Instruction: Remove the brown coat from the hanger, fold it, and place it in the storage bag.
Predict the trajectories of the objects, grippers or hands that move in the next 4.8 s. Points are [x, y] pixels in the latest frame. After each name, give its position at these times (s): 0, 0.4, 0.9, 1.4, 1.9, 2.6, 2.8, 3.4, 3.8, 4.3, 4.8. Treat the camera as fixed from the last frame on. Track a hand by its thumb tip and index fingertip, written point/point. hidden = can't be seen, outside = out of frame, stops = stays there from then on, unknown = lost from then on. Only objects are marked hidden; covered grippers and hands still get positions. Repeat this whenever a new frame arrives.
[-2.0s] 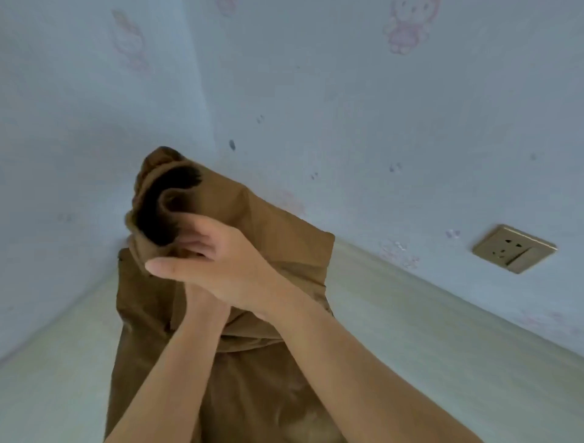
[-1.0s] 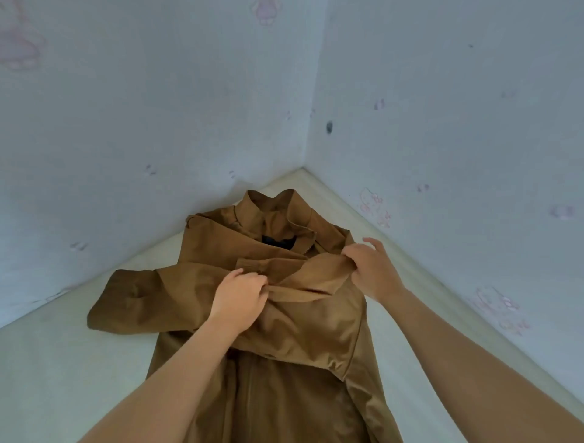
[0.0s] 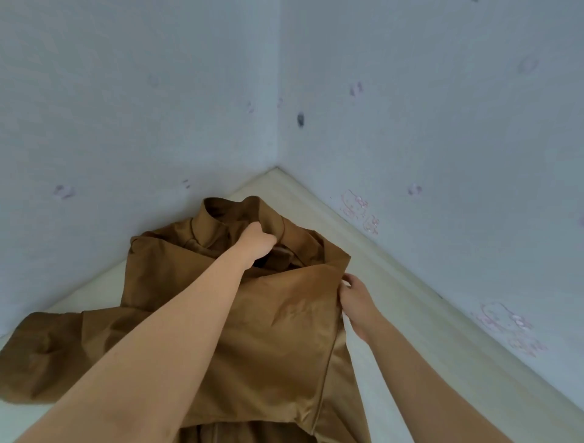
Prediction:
brown coat: [248, 365] [241, 365] [241, 365] [244, 359] [222, 378] [204, 404] [188, 420] [197, 404] [192, 401] outside [212, 398]
left hand: [274, 243]/[268, 235] [224, 225]/[233, 212] [247, 197]/[234, 186] [243, 262]/[237, 268] [123, 377]/[135, 311] outside outside outside outside [4, 353]/[8, 330] [222, 419]/[212, 340]
right hand: [336, 276]/[333, 272] [355, 267]/[349, 285] [348, 264]/[350, 271] [319, 245]/[331, 247] [218, 324]/[226, 283] [184, 342]/[190, 304] [164, 351]/[171, 313] [114, 383]/[132, 335] [122, 372]/[149, 326] [7, 356]/[13, 308] [225, 353]/[234, 311]

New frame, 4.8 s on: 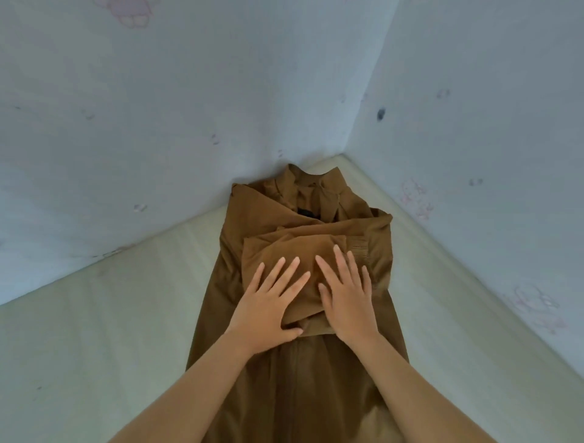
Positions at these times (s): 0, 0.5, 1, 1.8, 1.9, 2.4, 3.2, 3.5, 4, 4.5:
brown coat: [303, 311] [297, 315] [295, 337] [309, 374] [310, 372] [315, 388] [299, 424] [296, 433] [295, 425] [293, 425]
left hand: [309, 326]/[306, 269] [275, 274]/[273, 248] outside/[384, 434] outside outside outside outside outside outside outside
right hand: [317, 279]/[321, 253] [328, 306]/[332, 281] [404, 428]/[427, 405] outside outside outside outside outside outside outside

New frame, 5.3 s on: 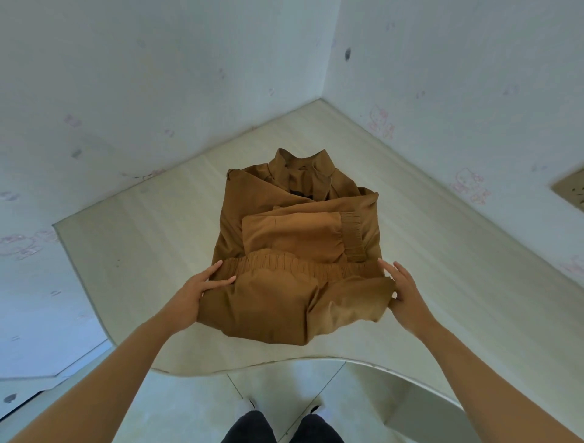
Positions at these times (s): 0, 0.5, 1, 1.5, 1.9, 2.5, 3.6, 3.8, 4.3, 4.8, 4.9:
brown coat: [299, 251] [295, 244] [294, 225] [292, 232] [295, 232] [297, 223] [316, 300] [358, 388] outside outside outside
left hand: [224, 282]/[239, 270] [206, 214]/[211, 229] [207, 174]/[214, 184] [222, 188]/[216, 195] [216, 176]/[217, 189] [287, 207]/[280, 187] [277, 234]/[260, 250] [338, 297]/[317, 307] outside outside outside
right hand: [392, 296]/[376, 270] [396, 237]/[390, 250] [370, 187]/[373, 187] [362, 191]/[361, 203] [371, 175]/[373, 194] [311, 201]/[312, 183] [381, 314]/[389, 331] outside outside outside outside

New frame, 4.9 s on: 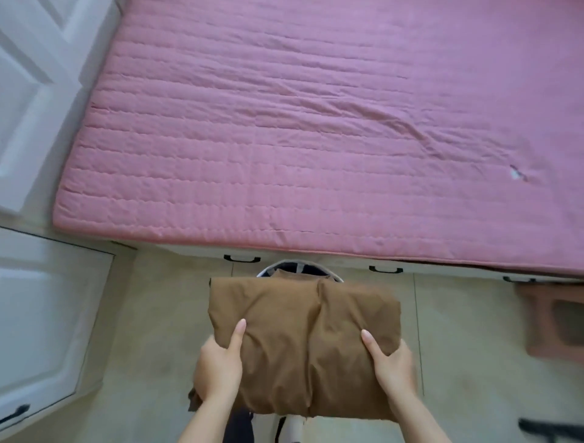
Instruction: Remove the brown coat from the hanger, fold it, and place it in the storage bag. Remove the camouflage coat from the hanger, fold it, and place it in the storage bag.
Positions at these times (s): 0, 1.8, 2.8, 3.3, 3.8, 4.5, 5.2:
brown coat: [305, 347] [289, 319] hidden hidden hidden hidden hidden
left hand: [237, 317]/[234, 339] [268, 299]/[276, 285] outside unknown
right hand: [364, 331]/[375, 341] [313, 336]/[318, 305] unknown

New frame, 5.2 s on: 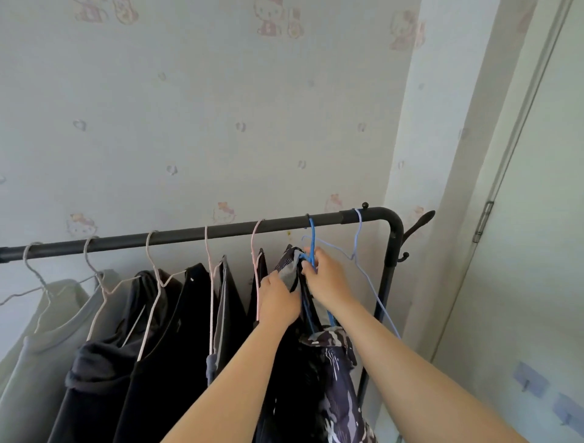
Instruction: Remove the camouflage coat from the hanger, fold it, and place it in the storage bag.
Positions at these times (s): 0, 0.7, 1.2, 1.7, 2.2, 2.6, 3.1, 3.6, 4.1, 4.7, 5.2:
camouflage coat: [328, 388] [357, 385] outside outside outside outside outside outside outside outside hidden
bright blue hanger: [315, 279] [338, 273] [381, 342] [465, 427] [477, 394] [418, 366] [333, 303] [307, 293] [307, 293] hidden hidden
left hand: [294, 294]/[280, 277] [306, 267]/[287, 246] [334, 303]/[330, 285] [333, 338]/[332, 355] [316, 345]/[314, 371] [317, 352]/[312, 378] [283, 351]/[274, 371] [303, 360]/[289, 377] outside unknown
right hand: [307, 260]/[304, 254] [328, 246]/[321, 240] [377, 298]/[367, 312] [462, 371]/[489, 417] [531, 349]/[512, 375] [407, 302]/[407, 322] [321, 255]/[315, 246] [333, 279]/[329, 265] outside unknown

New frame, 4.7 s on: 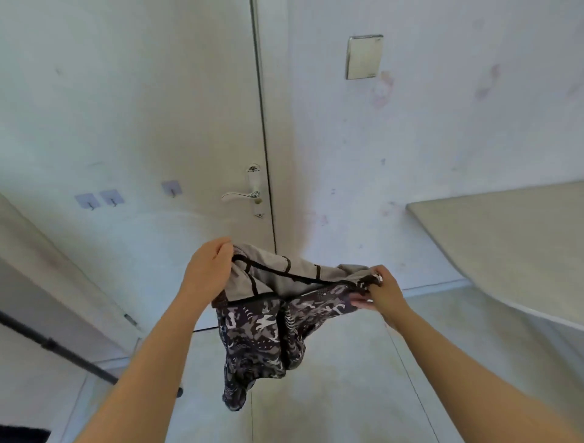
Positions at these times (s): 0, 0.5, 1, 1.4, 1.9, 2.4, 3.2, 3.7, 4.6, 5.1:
camouflage coat: [274, 324] [521, 326] outside outside outside outside outside outside outside outside
left hand: [228, 242]/[232, 258] [448, 228]/[451, 242] outside outside outside outside [583, 282]/[578, 258] [540, 258]/[549, 256] [522, 282]/[541, 278] outside/[564, 306]
right hand: [372, 293]/[364, 280] outside outside outside outside outside outside outside outside outside

